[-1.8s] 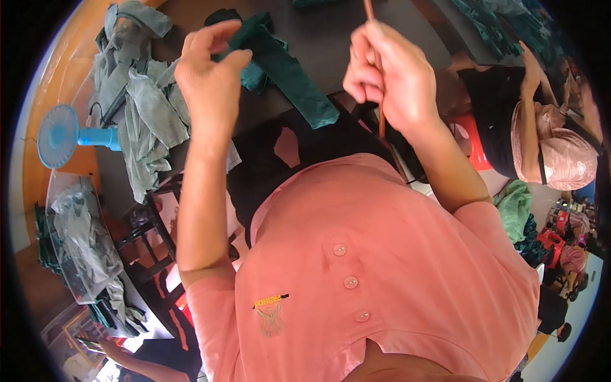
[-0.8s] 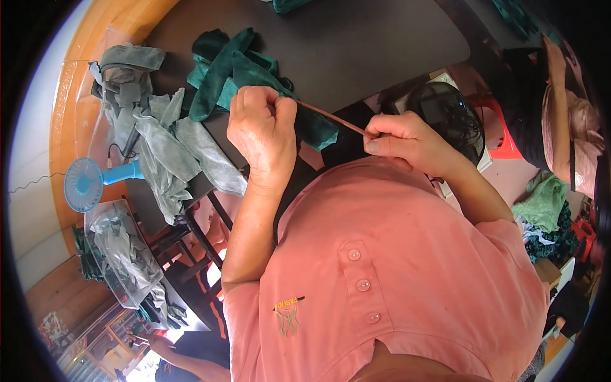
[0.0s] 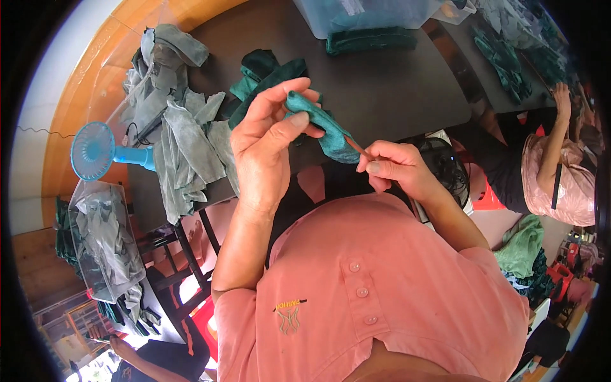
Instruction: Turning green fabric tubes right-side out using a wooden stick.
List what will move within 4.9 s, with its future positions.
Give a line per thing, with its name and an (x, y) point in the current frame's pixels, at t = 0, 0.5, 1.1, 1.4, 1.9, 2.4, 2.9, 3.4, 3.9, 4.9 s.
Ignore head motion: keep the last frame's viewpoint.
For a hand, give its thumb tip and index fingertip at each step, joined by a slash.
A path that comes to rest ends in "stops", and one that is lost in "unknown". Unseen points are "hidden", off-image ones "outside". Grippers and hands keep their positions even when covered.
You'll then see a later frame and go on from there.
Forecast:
wooden stick: (359, 149) (357, 145) (358, 151) (360, 153) hidden hidden hidden hidden hidden (356, 164)
green velvet fabric tube: (323, 122) (319, 118) (325, 133) (330, 137) (335, 139) (333, 144) (335, 151) (340, 146) (339, 148) (333, 150)
left hand: (298, 118)/(301, 82) (297, 113)/(292, 87) (303, 118)/(298, 100) (309, 123)/(309, 106) (317, 124)/(318, 103) (318, 124)/(315, 98) (323, 135)/(320, 111) (323, 132)/(330, 103) (319, 138)/(317, 139) (306, 137)/(303, 142)
right hand: (370, 167)/(364, 171) (366, 156)/(361, 167) (366, 160)/(359, 168) (367, 160)/(360, 167) (364, 161)/(356, 170) (360, 165)/(353, 175) (361, 167)/(354, 175) (364, 163)/(358, 176) (367, 171)/(362, 187) (362, 169)/(362, 186)

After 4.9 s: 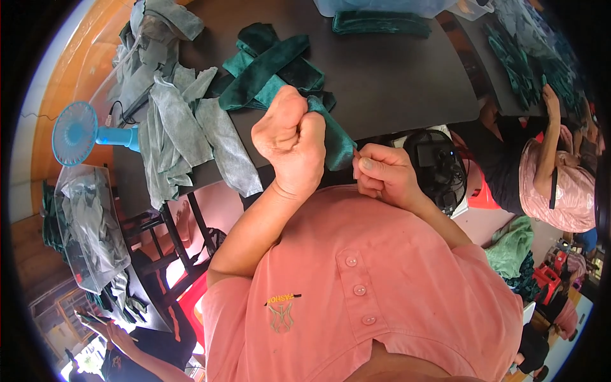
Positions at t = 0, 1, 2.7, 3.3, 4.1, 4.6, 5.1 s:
wooden stick: (356, 153) (367, 156) hidden (364, 147) (365, 155) (366, 164) (377, 138)
green velvet fabric tube: (334, 136) (344, 145) (358, 118) (338, 144) (333, 139) (333, 146) (357, 106)
left hand: (304, 120)/(302, 125) (312, 130)/(318, 130) (351, 178)/(362, 162) (312, 124)/(307, 113) (297, 145)/(320, 108) (299, 138)/(310, 136) (313, 121)/(299, 82)
right hand: (363, 158)/(361, 176) (372, 164)/(371, 178) (378, 132)/(370, 139) (375, 159)/(370, 163) (372, 164)/(369, 167) (373, 174)/(367, 178) (380, 155)/(374, 158)

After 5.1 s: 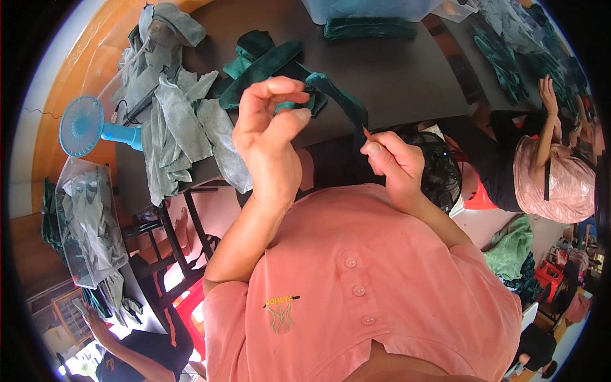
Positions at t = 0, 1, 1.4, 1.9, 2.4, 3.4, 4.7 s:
wooden stick: (367, 134) (352, 48) (370, 42) (464, 40) (387, 9) (399, 32) (353, 146)
green velvet fabric tube: (346, 101) (359, 111) (392, 135) (393, 56) (368, 22) stops
left hand: (304, 114)/(291, 79) (368, 115)/(343, 47) (389, 131)/(365, 60) (351, 60)/(343, 63) (329, 19)/(316, 25) (277, 95)/(266, 94) (229, 72)/(227, 67)
right hand: (370, 149)/(365, 153) (364, 112)/(369, 93) (384, 117)/(389, 106) (440, 40)/(439, 34) (403, 19)/(402, 15) (411, 52)/(404, 79) (361, 160)/(360, 167)

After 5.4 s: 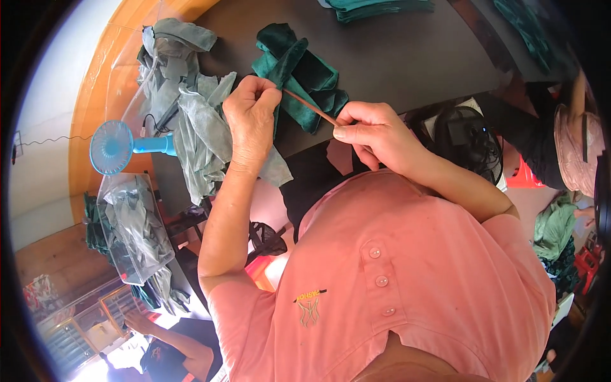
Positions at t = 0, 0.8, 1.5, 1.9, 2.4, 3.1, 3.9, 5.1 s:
wooden stick: (329, 119) (337, 120) (328, 110) (343, 115) (352, 99) (363, 107) (374, 116) (380, 135)
green velvet fabric tube: (282, 76) (286, 80) (290, 77) (269, 88) (294, 89) (309, 139) (328, 107) (317, 136)
left hand: (272, 93)/(273, 92) (283, 99)/(281, 100) (291, 100)/(287, 99) (274, 104)/(278, 61) (323, 105)/(324, 82) (367, 122)/(339, 112) (334, 116)/(339, 111) (297, 127)/(311, 114)
right hand: (339, 132)/(343, 140) (346, 133)/(351, 142) (335, 119)/(340, 131) (349, 126)/(343, 130) (364, 113)/(354, 114) (368, 145)/(360, 145) (380, 125)/(373, 123) (389, 139)/(385, 138)

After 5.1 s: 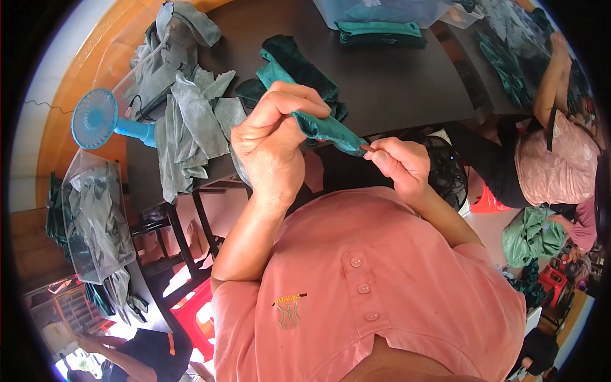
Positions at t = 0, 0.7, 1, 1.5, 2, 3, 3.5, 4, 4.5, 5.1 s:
green velvet fabric tube: (329, 132) (324, 133) (329, 127) (334, 131) (339, 135) (340, 138) (341, 137) (338, 141) (347, 143) (347, 145)
left hand: (299, 127)/(318, 115) (304, 122)/(316, 121) (309, 121)/(316, 118) (306, 133)/(320, 104) (307, 128)/(329, 121) (312, 132)/(324, 129) (314, 130)/(325, 130) (309, 131)/(317, 131) (323, 133)/(328, 136) (316, 132)/(325, 133)
right hand: (376, 153)/(370, 153) (368, 156)/(364, 157) (366, 149)/(361, 157) (370, 152)/(366, 153) (370, 154)/(365, 153) (367, 155)/(362, 162) stops

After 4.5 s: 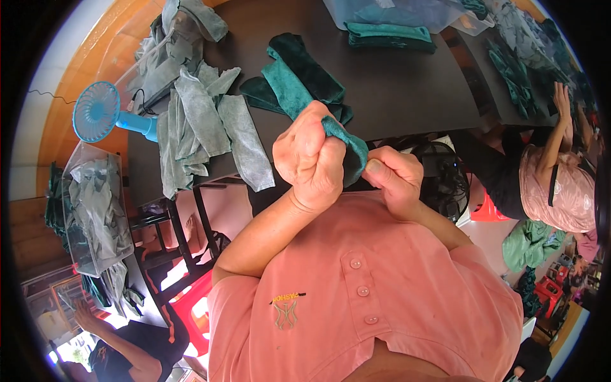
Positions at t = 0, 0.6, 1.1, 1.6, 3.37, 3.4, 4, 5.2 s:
green velvet fabric tube: (350, 148) (350, 150) (339, 148) (338, 151) (362, 152) (366, 150) (374, 151) (381, 97)
left hand: (326, 137)/(331, 140) (320, 136)/(328, 137) (314, 121)/(321, 125) (311, 137)/(334, 124) (333, 134)/(352, 126) (334, 133)/(352, 125) (374, 136)/(365, 125) (404, 198)/(418, 190)
right hand: (369, 163)/(364, 167) (369, 165)/(364, 171) (370, 165)/(366, 181) (368, 163)/(363, 169) (388, 163)/(384, 183) (388, 161)/(384, 181) (393, 162)/(388, 180) (401, 115)/(396, 127)

